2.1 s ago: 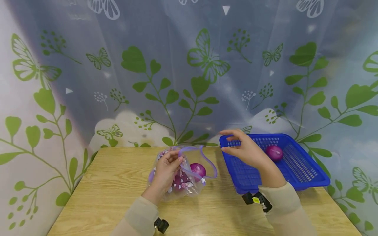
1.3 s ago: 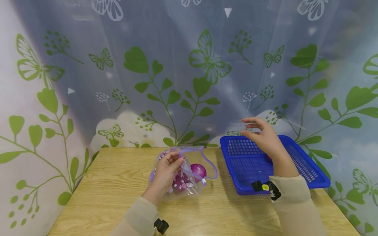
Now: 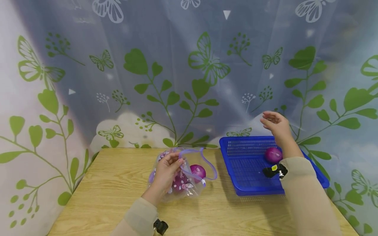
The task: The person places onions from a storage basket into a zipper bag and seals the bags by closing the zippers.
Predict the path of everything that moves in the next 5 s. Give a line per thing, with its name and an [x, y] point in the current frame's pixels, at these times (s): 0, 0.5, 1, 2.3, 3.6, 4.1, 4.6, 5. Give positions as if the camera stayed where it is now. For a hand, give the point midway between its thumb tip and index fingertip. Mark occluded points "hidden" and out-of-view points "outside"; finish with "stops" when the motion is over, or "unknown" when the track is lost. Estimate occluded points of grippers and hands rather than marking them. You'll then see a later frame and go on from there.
red onion: [273, 155] [273, 155] [273, 155] [272, 155] [262, 159] [260, 157] [258, 148] [255, 145]
right hand: [258, 116] [262, 122] [267, 134] [268, 149] [258, 154] [255, 153] [253, 145] [251, 141]

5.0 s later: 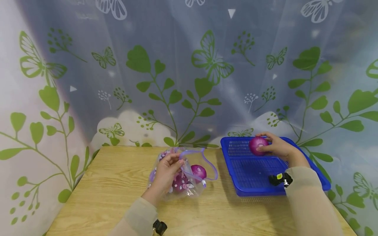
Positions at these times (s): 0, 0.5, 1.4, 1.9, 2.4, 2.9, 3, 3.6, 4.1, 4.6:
red onion: [259, 146] [252, 146] [240, 148] [229, 152] [219, 155] [211, 159] [209, 160] [204, 161] [197, 158] [186, 158]
left hand: [183, 155] [183, 156] [184, 155] [185, 154] [186, 153] [187, 152] [187, 153] [187, 151] [184, 149] [182, 148]
right hand: [253, 142] [246, 141] [235, 145] [224, 148] [215, 152] [206, 156] [205, 156] [200, 156] [199, 153] [205, 149]

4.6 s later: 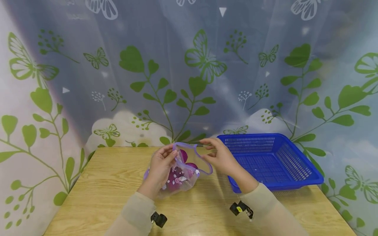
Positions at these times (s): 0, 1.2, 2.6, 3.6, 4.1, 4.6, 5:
left hand: [177, 147] [177, 149] [176, 150] [175, 152] [175, 152] [179, 160] [183, 174]

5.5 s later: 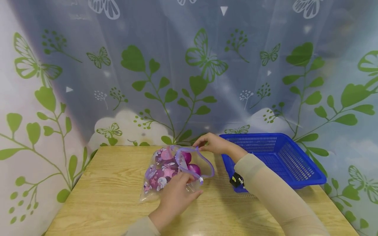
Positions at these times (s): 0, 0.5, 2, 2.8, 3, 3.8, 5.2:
clear zipper bag with purple trim: [174, 171] [174, 171] [174, 167] [182, 155] [180, 154] [178, 148] [181, 155]
left hand: [198, 183] [196, 177] [184, 164] [170, 146] [167, 144] [151, 138] [153, 147]
right hand: [196, 147] [196, 149] [197, 146] [203, 135] [204, 134] [214, 131] [220, 141]

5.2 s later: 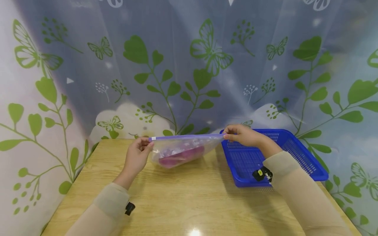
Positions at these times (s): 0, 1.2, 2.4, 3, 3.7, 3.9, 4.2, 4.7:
clear zipper bag with purple trim: [184, 150] [185, 155] [188, 156] [187, 156] [186, 158] stops
left hand: [155, 141] [159, 145] [163, 143] [165, 143] [167, 143] stops
right hand: [223, 137] [223, 143] [209, 135] [187, 135] [173, 137] [171, 138] [167, 139] [169, 142]

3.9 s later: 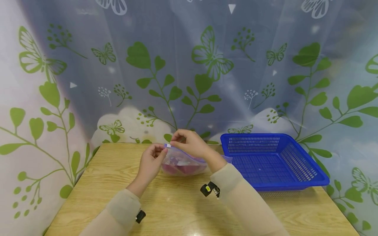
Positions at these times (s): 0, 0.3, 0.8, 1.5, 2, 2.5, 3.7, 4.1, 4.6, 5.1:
clear zipper bag with purple trim: [187, 163] [188, 163] [188, 164] [187, 166] [186, 165] [184, 164] [181, 161] stops
left hand: [168, 147] [169, 147] [169, 148] [168, 150] [166, 149] [163, 148] [155, 147] [153, 147] [152, 147] [150, 148]
right hand: [172, 142] [169, 143] [170, 146] [170, 149] [170, 149] [176, 150] [190, 148] [194, 147] [200, 148] [206, 149]

